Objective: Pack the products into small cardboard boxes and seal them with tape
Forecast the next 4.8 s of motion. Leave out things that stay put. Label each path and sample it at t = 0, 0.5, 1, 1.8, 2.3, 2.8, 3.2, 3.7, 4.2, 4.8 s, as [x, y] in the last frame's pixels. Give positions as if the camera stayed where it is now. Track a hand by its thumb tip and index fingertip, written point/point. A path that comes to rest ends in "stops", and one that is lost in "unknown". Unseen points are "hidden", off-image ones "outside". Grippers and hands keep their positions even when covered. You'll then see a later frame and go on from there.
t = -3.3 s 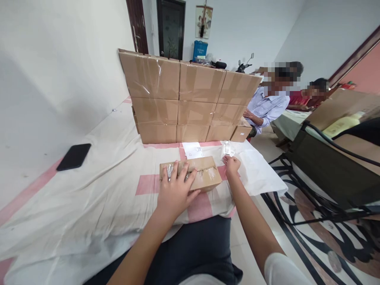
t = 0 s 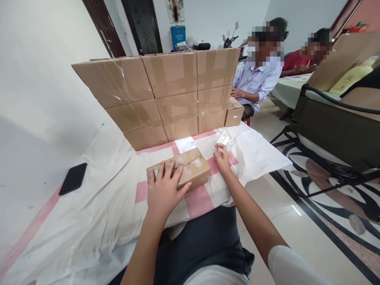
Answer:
strip of clear tape: hidden hidden hidden hidden hidden [218, 155] [216, 152] [215, 155] [213, 155] [172, 177]
left hand: [187, 181]/[182, 166] [187, 181]/[182, 166] [187, 181]/[182, 165] [217, 149]/[221, 146] [217, 153]/[214, 151] [215, 154]/[215, 158] [214, 155]/[214, 158] [213, 157]/[214, 160] [212, 153]/[212, 157] [170, 177]/[170, 182]
right hand: [215, 153]/[219, 157] [213, 155]/[217, 160] [210, 153]/[217, 161] [215, 154]/[215, 158] [213, 168]/[215, 167] [220, 156]/[221, 153] [222, 149]/[222, 141] [221, 150]/[222, 137] [227, 148]/[231, 138] [204, 151]/[204, 141]

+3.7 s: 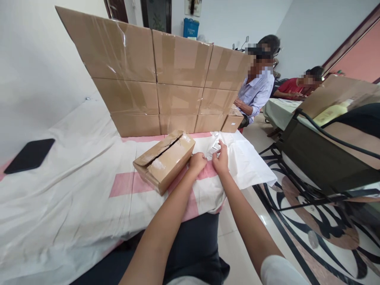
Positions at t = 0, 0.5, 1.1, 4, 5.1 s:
small taped cardboard box: [164, 161] [164, 161] [164, 161] [149, 161] [149, 159]
strip of clear tape: [208, 158] [207, 157] [160, 174] [149, 149] [152, 147]
left hand: [206, 160]/[206, 162] [207, 156]/[206, 160] [158, 174]/[157, 179] [146, 133]/[138, 138] [139, 147]/[144, 139]
right hand: [216, 154]/[219, 141] [221, 153]/[227, 144] [200, 152]/[201, 142] [169, 156]/[162, 155] [169, 156]/[162, 155]

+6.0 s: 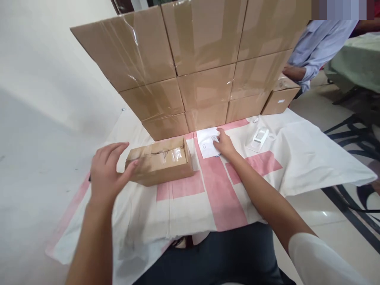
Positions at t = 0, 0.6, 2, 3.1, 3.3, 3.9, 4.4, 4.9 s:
white label sheet: [208, 142] [205, 137] [205, 142] [205, 137] [203, 138] [205, 138] [214, 141] [216, 136]
small white label sticker: hidden [196, 143] hidden hidden hidden hidden hidden [206, 145]
left hand: [143, 161]/[136, 147] [210, 157]/[204, 147] [206, 155]/[204, 149] [203, 155]/[203, 148] [202, 156]/[207, 150] [205, 156]/[207, 150] [208, 157]/[210, 156] [206, 154]/[203, 151]
right hand: [214, 141]/[216, 130] [210, 142]/[205, 135] [210, 147]/[209, 143] [210, 144]/[210, 141] [210, 144]/[210, 140] [211, 143]/[211, 140] [218, 138]/[217, 133] [209, 144]/[205, 143]

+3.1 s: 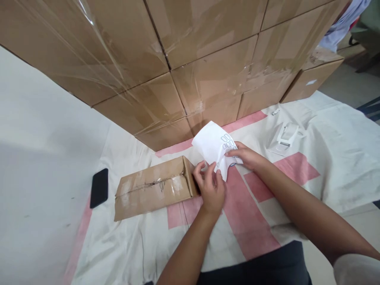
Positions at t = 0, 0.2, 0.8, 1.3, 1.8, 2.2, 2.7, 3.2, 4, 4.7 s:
small taped cardboard box: [156, 188] [156, 188] [156, 188] [156, 188] [156, 188] [156, 188] [156, 188] [158, 192] [162, 199] [164, 196]
white label sheet: [216, 147] [214, 148] [216, 148] [227, 148] stops
small white label sticker: hidden hidden hidden hidden [219, 158] [215, 165] [231, 140] [197, 183] [196, 198] [195, 196]
left hand: [217, 172]/[217, 163] [215, 173]/[221, 166] [220, 173]/[222, 165] [224, 176]/[227, 174] [222, 170]/[216, 164] [208, 167]/[208, 165] [218, 202]/[207, 184] unknown
right hand: [224, 155]/[222, 150] [224, 155]/[222, 148] [225, 154]/[223, 148] [232, 145]/[229, 137] [223, 157]/[218, 156] [218, 169]/[214, 169] [233, 140]/[233, 143] [207, 185]/[203, 184] [197, 200]/[199, 198] [196, 200]/[211, 194]

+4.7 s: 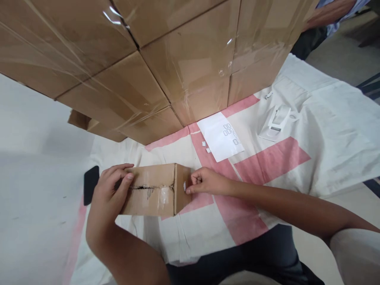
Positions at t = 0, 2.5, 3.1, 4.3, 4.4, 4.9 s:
small taped cardboard box: [153, 189] [313, 56] stops
small cardboard box with notched flaps: [92, 125] [92, 125] [87, 116] [78, 118] [75, 119] [32, 123]
pink and teal soft product pack: hidden hidden [120, 112] [127, 111] [128, 114] [86, 102]
small white label sticker: [185, 187] [331, 62] stops
left hand: [131, 174]/[131, 181] [144, 163]/[138, 158] [123, 121]/[94, 127] [115, 127]/[83, 128] [114, 127]/[82, 129] [90, 124]/[56, 135]

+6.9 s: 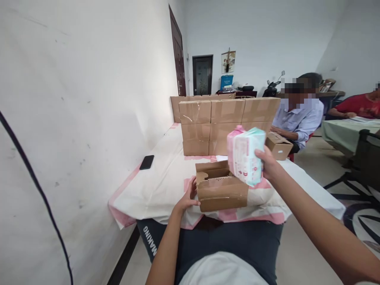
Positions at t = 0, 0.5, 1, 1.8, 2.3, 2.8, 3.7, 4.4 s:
small cardboard box with notched flaps: [221, 188] [222, 195] [224, 197] [220, 193] [221, 190] [210, 177] [206, 159] [206, 159]
pink and teal soft product pack: [246, 156] [213, 166] [212, 184] [220, 189] hidden hidden hidden hidden
left hand: [201, 206]/[197, 176] [198, 207]/[198, 177] [199, 207]/[198, 179] [200, 206]/[198, 178] [206, 190]/[193, 169] [213, 175]/[211, 167] [249, 166]/[253, 159] [260, 175]/[254, 160]
right hand: [250, 152]/[247, 145] [216, 178]/[213, 157] [216, 194]/[209, 171] [224, 179]/[218, 179] [247, 191]/[246, 180] [233, 179]/[233, 170] [273, 156]/[269, 160] [265, 161]/[265, 162]

